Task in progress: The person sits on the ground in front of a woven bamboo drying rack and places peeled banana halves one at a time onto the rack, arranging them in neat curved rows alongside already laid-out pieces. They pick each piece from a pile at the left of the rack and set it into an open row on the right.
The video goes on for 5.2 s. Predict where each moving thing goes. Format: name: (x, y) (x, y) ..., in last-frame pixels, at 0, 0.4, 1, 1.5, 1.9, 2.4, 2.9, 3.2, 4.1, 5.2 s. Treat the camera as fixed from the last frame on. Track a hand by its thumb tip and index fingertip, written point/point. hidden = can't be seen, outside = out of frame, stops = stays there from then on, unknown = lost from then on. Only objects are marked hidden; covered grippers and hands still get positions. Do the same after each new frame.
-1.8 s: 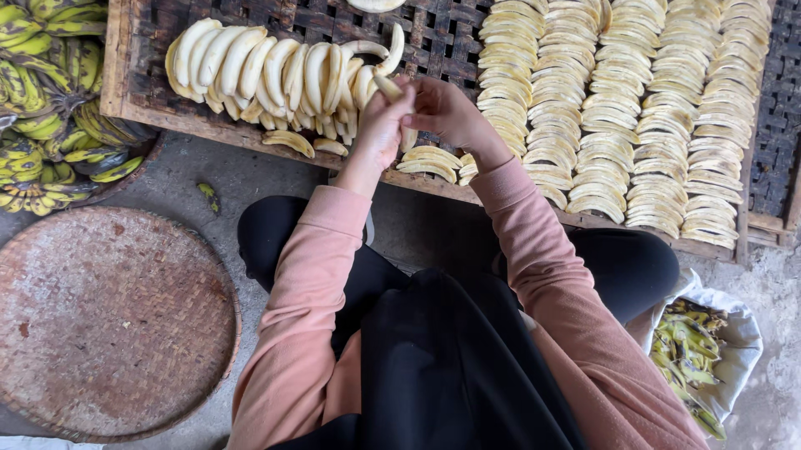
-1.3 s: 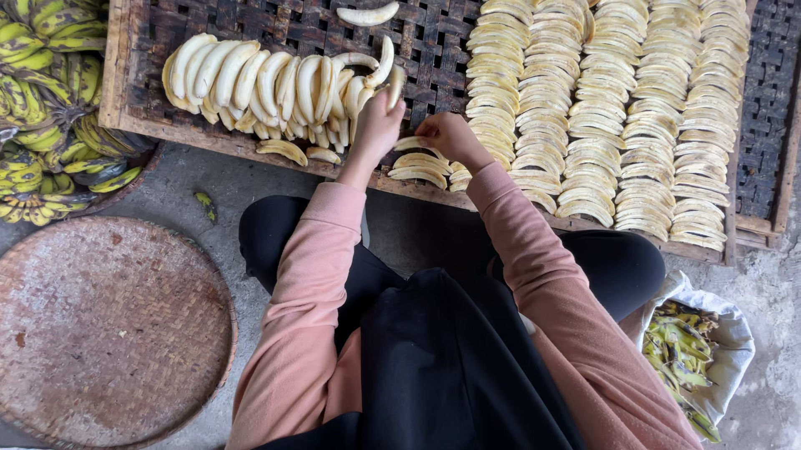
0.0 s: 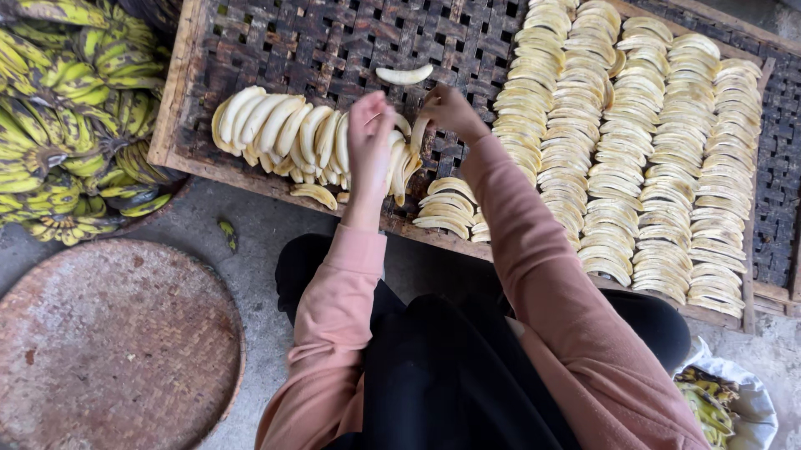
peeled banana piece: (419, 130) (463, 139) (454, 163) (470, 164) (448, 173) hidden hidden hidden hidden hidden
pale peeled banana: (404, 76) (404, 76) (404, 76) (404, 76) (404, 76) (387, 76) (445, 138) (422, 117) (457, 150) (467, 144)
left hand: (393, 111)/(379, 95) (456, 145)/(450, 131) (447, 166)/(444, 156) (457, 137)/(452, 109) (384, 78)/(381, 55) (363, 76)/(355, 63) (426, 106)/(430, 106) (446, 116)/(434, 107) (458, 153)/(459, 146) (392, 86)/(374, 62)
right hand: (414, 108)/(417, 102) (458, 148)/(463, 141) (458, 173)/(463, 161) (465, 133)/(460, 124) (442, 167)/(446, 159) (396, 90)/(381, 62) (454, 121)/(448, 113) (445, 158)/(451, 148) (479, 169)/(482, 158) (418, 180)/(422, 145)

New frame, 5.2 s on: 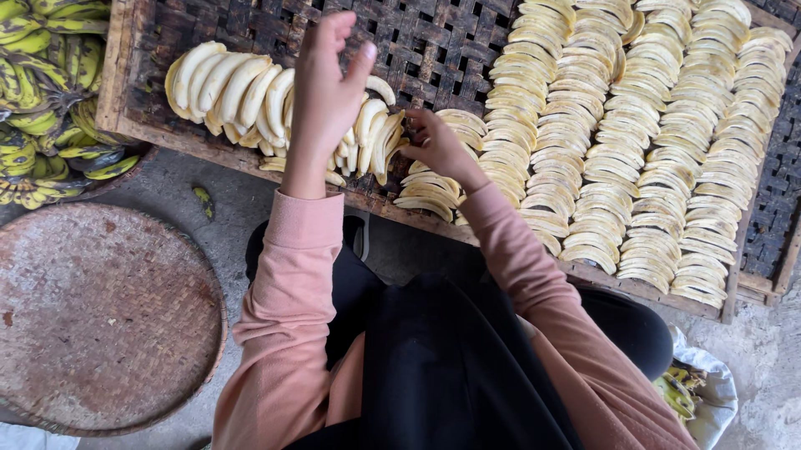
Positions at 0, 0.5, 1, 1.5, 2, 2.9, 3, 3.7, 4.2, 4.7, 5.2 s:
handful of banana slices: (382, 144) (386, 143) (376, 165) (379, 167) (383, 181) (387, 65) (383, 65) (425, 71) (413, 62) (432, 74) (394, 58)
left hand: (372, 45)/(351, 14) (388, 145)/(370, 101) (399, 199)/(399, 194) (356, 157)/(380, 167) (358, 164)/(387, 159) (404, 81)/(406, 70) (387, 64)/(401, 59) (441, 83)/(437, 77) (432, 74)/(426, 72) (442, 93)/(436, 82) (412, 61)/(408, 59)
right hand: (404, 150)/(411, 111) (396, 172)/(394, 131) (389, 174)/(385, 142) (387, 180)/(367, 145) (392, 188)/(369, 166) (482, 70)/(483, 66) (471, 73)/(473, 71) (449, 92)/(442, 71) (454, 82)/(456, 82) (460, 73)/(451, 56) (471, 76)/(470, 67)

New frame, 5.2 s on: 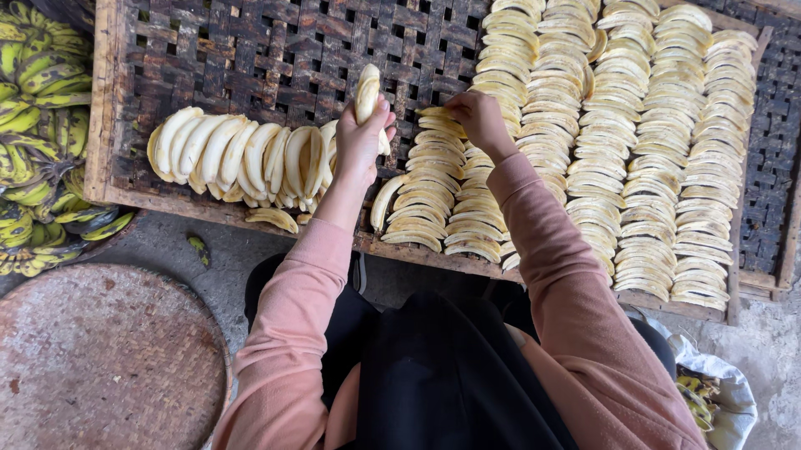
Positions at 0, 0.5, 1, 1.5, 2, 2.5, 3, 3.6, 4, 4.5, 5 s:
handful of banana slices: (368, 98) (398, 103) (376, 99) (376, 96) (367, 97) (371, 103) (359, 113) (385, 108) (413, 62) (443, 66) (443, 66)
peeled banana piece: (384, 200) (384, 200) (384, 200) (384, 200) (384, 200) (384, 200) (384, 200) (384, 200) (384, 200) (384, 200) (382, 132)
left hand: (384, 100)/(382, 98) (405, 117)/(400, 104) (383, 111)/(385, 107) (382, 108)/(383, 104) (376, 99)/(381, 99) (372, 97)/(374, 91) (378, 102)/(366, 100) (390, 112)/(385, 94) (377, 97)/(339, 74) (361, 90)/(328, 71) (366, 91)/(345, 73)
right hand: (446, 106)/(443, 97) (424, 104)/(410, 90) (414, 112)/(413, 75) (431, 97)/(429, 90) (419, 65)/(413, 57) (430, 90)/(436, 74) (400, 96)/(392, 85) (427, 51)/(428, 36) (422, 42)/(418, 38) (399, 173)/(385, 151) (390, 142)/(388, 135)

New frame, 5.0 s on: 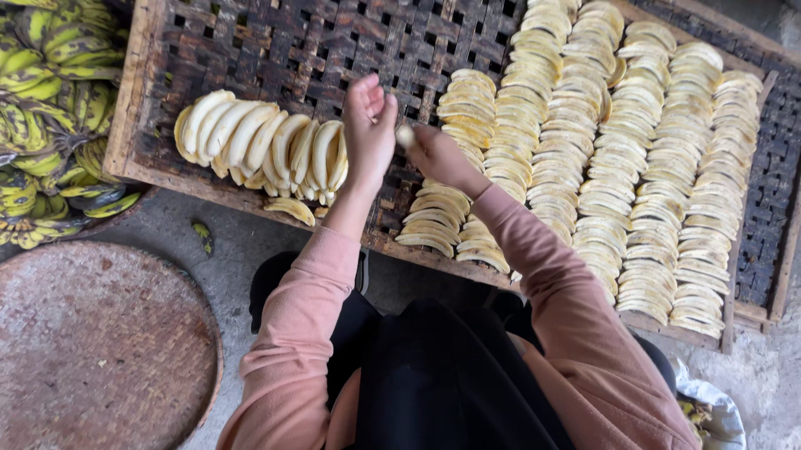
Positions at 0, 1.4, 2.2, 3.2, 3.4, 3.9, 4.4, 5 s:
peeled banana piece: (405, 136) (435, 77) (480, 49) hidden hidden hidden hidden hidden
curved peeled banana: hidden (371, 126) (369, 125) (376, 60) (379, 63) (401, 69) (487, 33) (485, 31)
left hand: (394, 95)/(375, 76) (424, 128)/(446, 90) (329, 71)/(323, 39) (386, 88)/(392, 83) (386, 82)/(389, 76) (395, 97)/(399, 87) (343, 70)/(333, 50) (329, 77)/(321, 63)
right hand: (409, 148)/(408, 140) (446, 73)/(431, 66) (379, 139)/(372, 108) (462, 24)/(464, 15) (484, 32)/(487, 24) (410, 90)/(400, 76) (494, 23)/(498, 9) (390, 164)/(379, 142)

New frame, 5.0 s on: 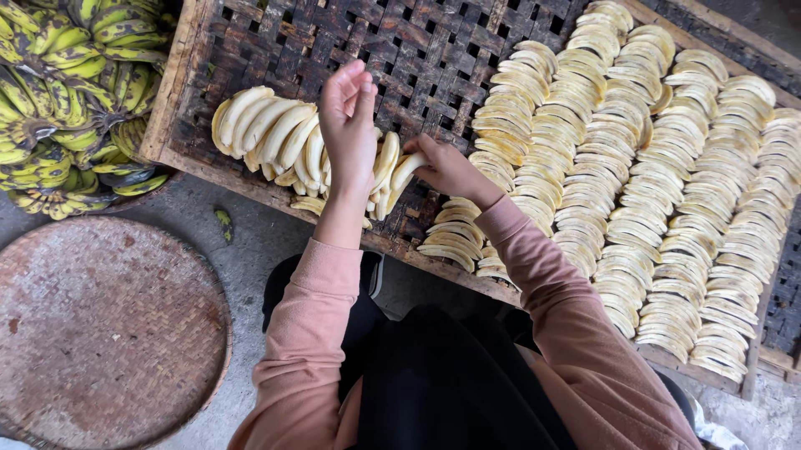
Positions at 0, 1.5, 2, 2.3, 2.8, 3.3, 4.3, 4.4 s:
peeled banana piece: (407, 170) (410, 102) (496, 21) (531, 22) (540, 27) (540, 27) hidden hidden
peeled banana piece: hidden hidden hidden hidden (397, 156) (403, 94) (441, 98) (447, 100)
left hand: (370, 83)/(364, 67) (416, 86)/(430, 75) (427, 90)/(383, 78) (396, 80)/(356, 66) (367, 69)/(335, 54) (407, 109)/(407, 107) (432, 106)/(423, 79) (436, 109)/(420, 83)
right hand: (418, 171)/(409, 148) (536, 16)/(539, 10) (507, 8)/(501, 1) (542, 10)/(537, 3) (427, 155)/(413, 131) (420, 116)/(413, 85) (510, 34)/(489, 20) (462, 100)/(446, 77)

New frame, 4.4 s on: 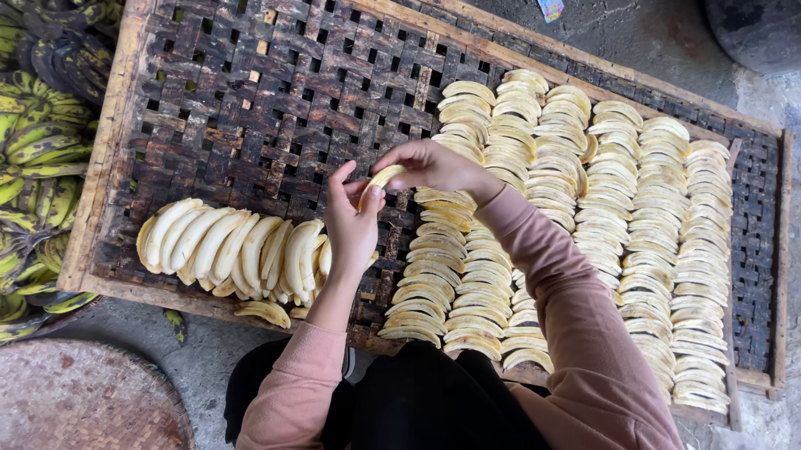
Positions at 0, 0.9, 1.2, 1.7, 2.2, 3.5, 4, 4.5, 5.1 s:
peeled banana piece: (384, 177) (473, 77) (473, 77) (473, 77) hidden hidden hidden hidden hidden
peeled banana piece: hidden (349, 242) (356, 190) (339, 166) (330, 185) (477, 59) stops
small bunch of banana slices: hidden hidden hidden (354, 269) (354, 269) (354, 269) (354, 269) (336, 284) (327, 295)
left hand: (375, 188)/(356, 164) (309, 169)/(288, 152) (353, 186)/(325, 159) (351, 174)/(352, 167) (316, 183)/(325, 167) (313, 181)/(313, 164) (240, 178)/(234, 151) (247, 309)/(241, 289) (348, 253)/(354, 245)
right hand: (398, 178)/(378, 159) (364, 237)/(341, 223) (359, 207)/(351, 185) (411, 118)/(409, 114) (487, 58)/(488, 50) (540, 24)/(541, 11) (379, 249)/(360, 216) (360, 265)/(343, 248) (350, 269)/(345, 250)

